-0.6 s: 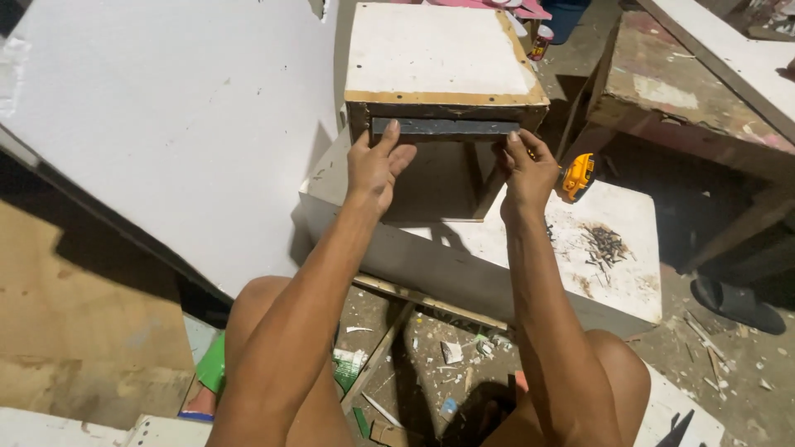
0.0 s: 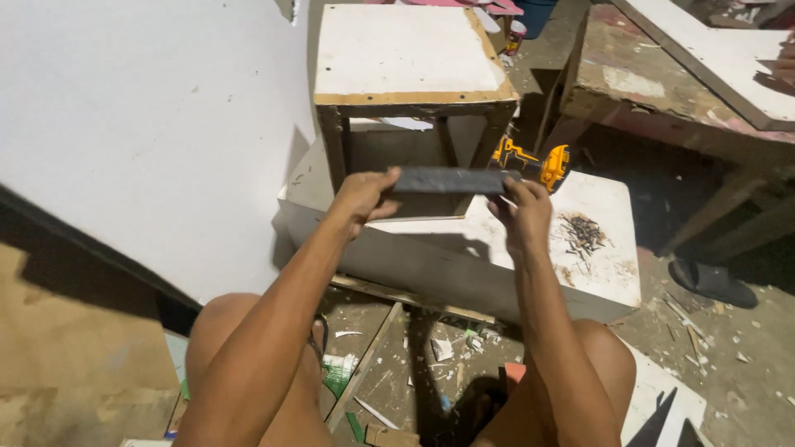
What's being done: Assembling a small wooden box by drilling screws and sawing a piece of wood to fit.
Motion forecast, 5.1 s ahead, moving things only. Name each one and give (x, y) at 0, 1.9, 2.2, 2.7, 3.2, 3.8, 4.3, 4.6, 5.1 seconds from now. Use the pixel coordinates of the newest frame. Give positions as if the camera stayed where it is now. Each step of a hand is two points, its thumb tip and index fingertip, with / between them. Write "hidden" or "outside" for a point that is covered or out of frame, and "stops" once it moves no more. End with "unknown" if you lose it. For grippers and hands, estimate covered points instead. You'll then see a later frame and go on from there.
dark wooden strip: (452, 181) (514, 246) stops
yellow and black cordless drill: (532, 164) hidden (625, 52) (566, 27) (553, 12) (546, 8) (590, 0) outside hidden
small black screw: (462, 97) (462, 97) (462, 97) (462, 97) (462, 97) (457, 96) (473, 97) (479, 98) (467, 95)
left hand: (393, 169)/(376, 173) (389, 97)/(394, 109) (401, 95)/(407, 115) (416, 101)/(430, 127) (418, 104)/(424, 126) (422, 108)/(415, 112) (424, 113)/(421, 116) (444, 117)/(422, 138) (467, 96)/(461, 102)

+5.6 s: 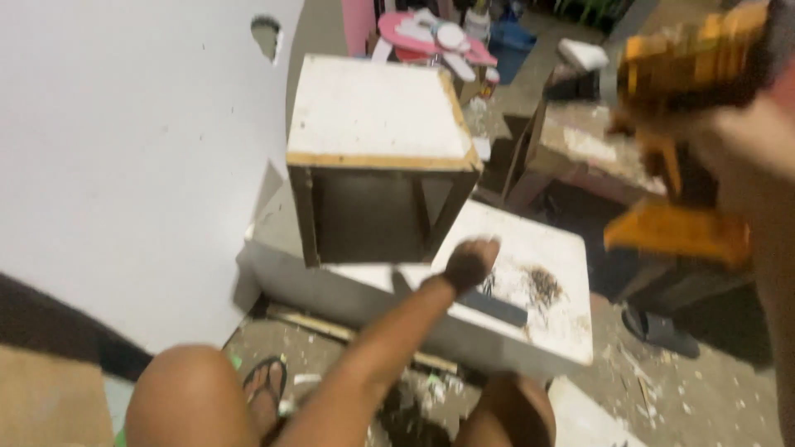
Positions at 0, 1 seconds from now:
left hand: (496, 249)/(491, 252) (325, 175)/(342, 177)

